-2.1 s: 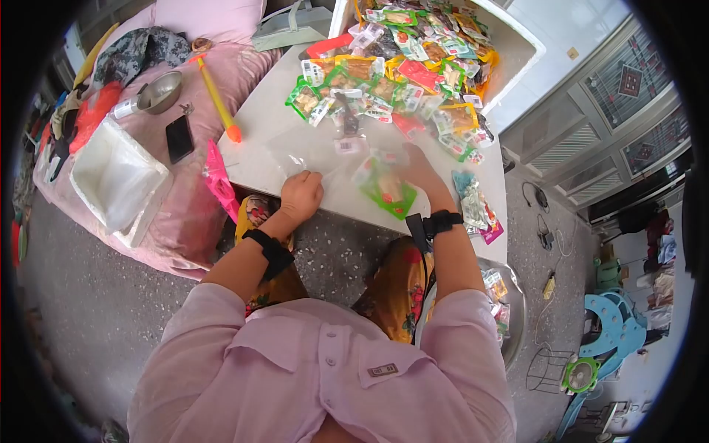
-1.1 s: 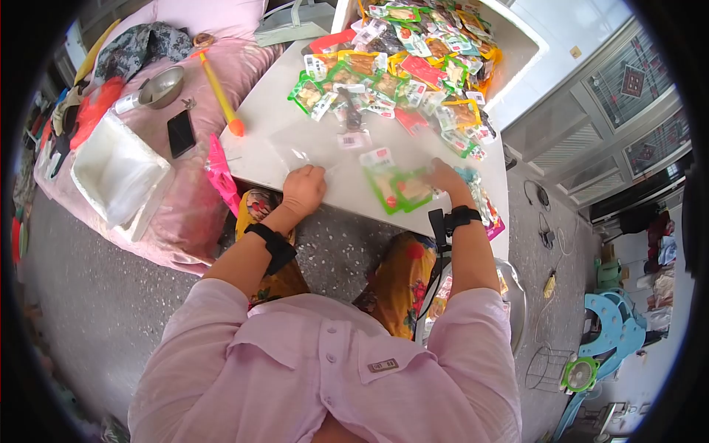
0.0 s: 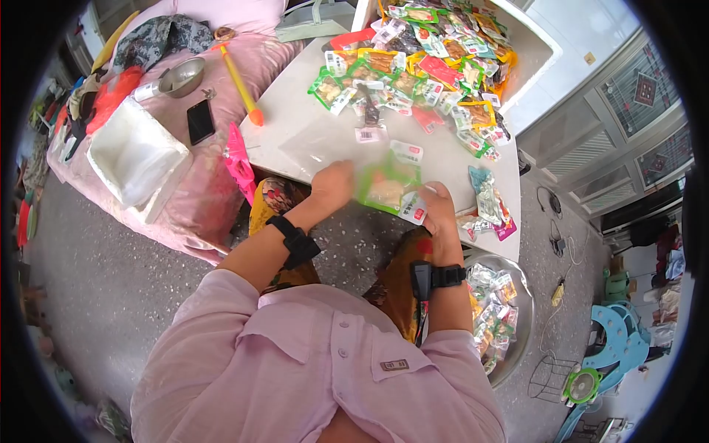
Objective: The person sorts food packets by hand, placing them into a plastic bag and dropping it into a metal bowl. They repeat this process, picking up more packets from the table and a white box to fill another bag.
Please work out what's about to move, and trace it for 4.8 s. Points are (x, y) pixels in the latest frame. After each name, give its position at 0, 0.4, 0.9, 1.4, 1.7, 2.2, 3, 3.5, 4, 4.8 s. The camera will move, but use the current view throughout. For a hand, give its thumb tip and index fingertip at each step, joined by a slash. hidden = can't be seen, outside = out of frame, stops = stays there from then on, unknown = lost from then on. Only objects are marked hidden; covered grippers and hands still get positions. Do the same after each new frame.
green snack packet: (391, 196) (383, 180) (347, 160) (332, 144) (330, 145) (329, 146) (330, 150) (327, 144) (332, 138) (329, 129)
green snack packet: (403, 165) (403, 165) (403, 165) (398, 171) (401, 172) (410, 194) (383, 182) (332, 169) (324, 156) (323, 134)
left hand: (351, 173)/(346, 172) (363, 185)/(359, 183) (359, 189)/(357, 189) (346, 181)/(345, 178) (346, 180)/(344, 178) (347, 178)/(345, 177) (369, 183)/(369, 177) (366, 189)/(362, 187) (356, 180)/(354, 177) (354, 182)/(355, 178)
right hand: (420, 189)/(420, 185) (404, 180)/(406, 173) (374, 184)/(369, 180) (400, 160)/(405, 145) (408, 156)/(410, 140) (440, 194)/(437, 190) (394, 186)/(392, 179) (366, 192)/(364, 193) (353, 185)/(350, 183) (444, 135)/(445, 132)

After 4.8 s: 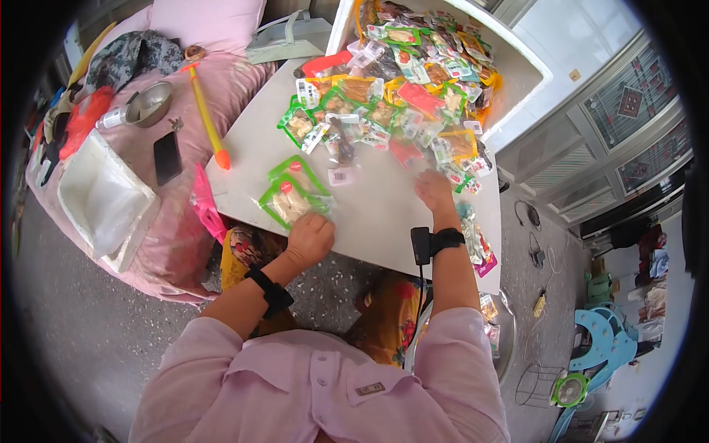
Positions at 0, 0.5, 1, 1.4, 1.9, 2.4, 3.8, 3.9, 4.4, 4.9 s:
green snack packet: (300, 177) (300, 175) (299, 175) (299, 177) (301, 184) (306, 189) (307, 185) (308, 185) (307, 188) (306, 191)
green snack packet: (384, 116) (384, 116) (380, 150) (391, 177) (378, 248) (366, 254) (376, 251) (372, 254) (369, 256) (362, 242)
right hand: (424, 173)/(424, 169) (371, 149)/(373, 148) (396, 165)/(398, 160) (415, 184)/(415, 175) (409, 250)/(404, 239) (396, 256)/(388, 244) (399, 251)/(398, 243) (396, 251)/(396, 244) (391, 255)/(390, 244) (378, 238)/(376, 227)

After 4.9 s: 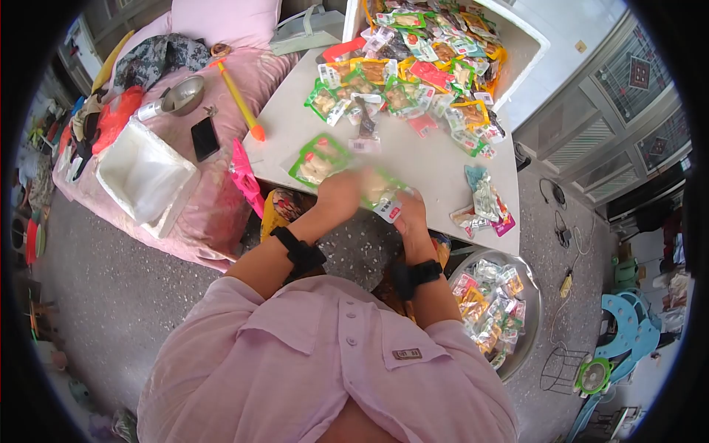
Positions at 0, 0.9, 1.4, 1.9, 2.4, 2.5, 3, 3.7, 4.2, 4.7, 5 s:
clear plastic zip bag: (322, 162) (328, 170) (326, 169) (330, 169) (389, 242) (393, 254) (480, 308) (515, 317) hidden hidden hidden
green snack packet: (382, 194) (347, 173) (335, 165) (334, 164) (384, 249) (390, 256) (477, 311) (510, 321) hidden hidden hidden
left hand: (358, 187)/(355, 183) (360, 205)/(358, 202) (356, 218)/(361, 200) (337, 190)/(349, 178) (378, 217)/(386, 220) (386, 235)/(394, 239) (391, 250)/(395, 252) (335, 246)/(334, 247) (316, 217)/(318, 216) (214, 132)/(202, 127) (212, 129)/(198, 126)
right hand: (397, 191)/(395, 183) (369, 194)/(367, 191) (372, 195)/(371, 191) (395, 194)/(409, 175) (421, 254)/(423, 223) (415, 270)/(418, 256) (494, 320)/(495, 314) (523, 316)/(523, 318) (478, 269)/(479, 267) (454, 259)/(460, 255) (448, 260)/(457, 255)

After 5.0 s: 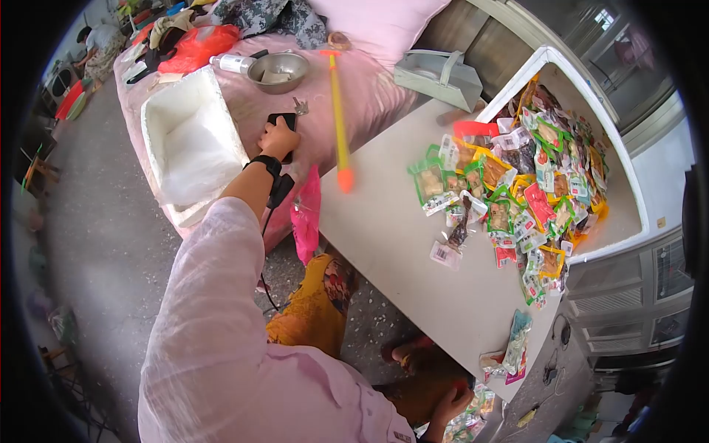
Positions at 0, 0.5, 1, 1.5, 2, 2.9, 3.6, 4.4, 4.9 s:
clear plastic zip bag: hidden hidden hidden hidden hidden (202, 163) (374, 244) (391, 272) (381, 248)
left hand: (294, 134)/(280, 120) (297, 131)/(284, 111) (268, 112)/(269, 114) (264, 109)/(268, 116) (289, 119)/(284, 112) (195, 159)/(193, 160) (392, 291)/(384, 287) (413, 293)/(406, 295) (405, 285)/(402, 283)
right hand: (454, 390)/(465, 389) (458, 389)/(466, 388) (459, 384)/(466, 386) (458, 384)/(467, 385) (458, 384)/(467, 384) (453, 387)/(464, 384) (439, 356)/(445, 348) (429, 295)/(423, 293) (436, 278)/(442, 269)

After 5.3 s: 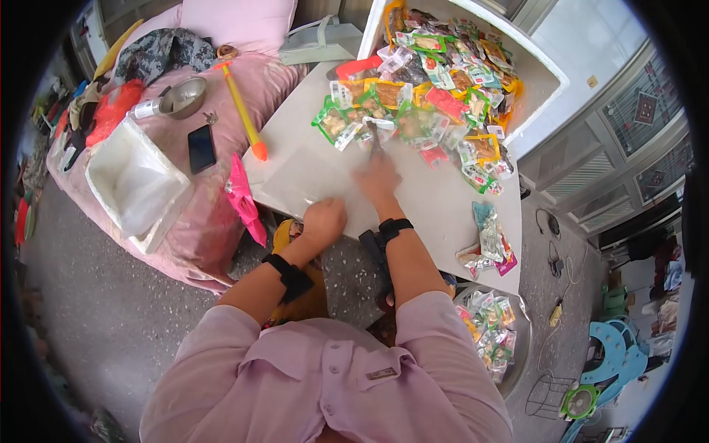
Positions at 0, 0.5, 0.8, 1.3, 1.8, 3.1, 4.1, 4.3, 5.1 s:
clear plastic zip bag: (305, 183) (306, 182) (310, 183) (316, 188) (319, 190) (317, 190) (326, 199) (330, 196) (338, 189)
clear packet of dark meat with pink label: (376, 151) (402, 186) (418, 215) (401, 228) (412, 221) (400, 229) (382, 224) (386, 223) (337, 183)
left hand: (341, 210)/(337, 211) (345, 217)/(340, 217) (347, 217)/(343, 217) (352, 215)/(348, 214) (355, 216)/(351, 215) (353, 217)/(350, 214) (366, 226)/(363, 224) (367, 228)/(364, 226) (365, 219)/(364, 216)
right hand: (360, 171)/(378, 150) (413, 189)/(402, 190) (447, 215)/(426, 213) (420, 242)/(419, 230) (404, 243)/(396, 238) (433, 238)/(436, 236) (413, 237)/(403, 241) (418, 239)/(408, 241) (368, 221)/(365, 222)

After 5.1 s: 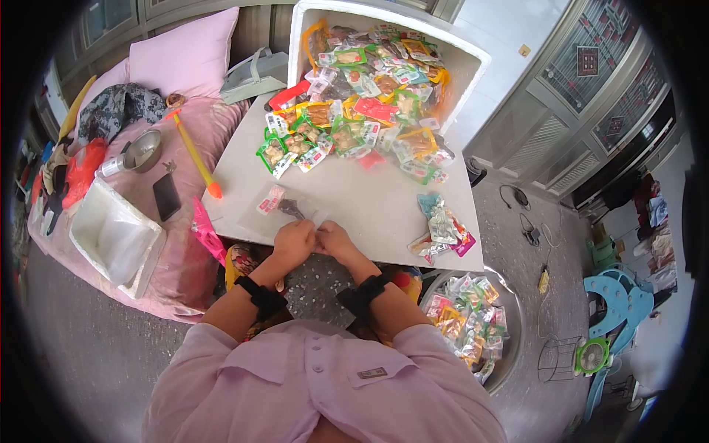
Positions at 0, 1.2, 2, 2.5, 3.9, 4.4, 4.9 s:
clear packet of dark meat with pink label: hidden hidden (397, 170) (394, 219) (394, 219) (385, 220) (379, 238)
orange-edged snack packet: (419, 144) (419, 144) (387, 182) (341, 219) stops
right hand: (316, 233)/(314, 234) (435, 136)/(450, 137) (396, 182)/(400, 164) (411, 135)/(424, 129) (418, 198)/(424, 194) (383, 236)/(392, 227) (376, 256)/(378, 239)

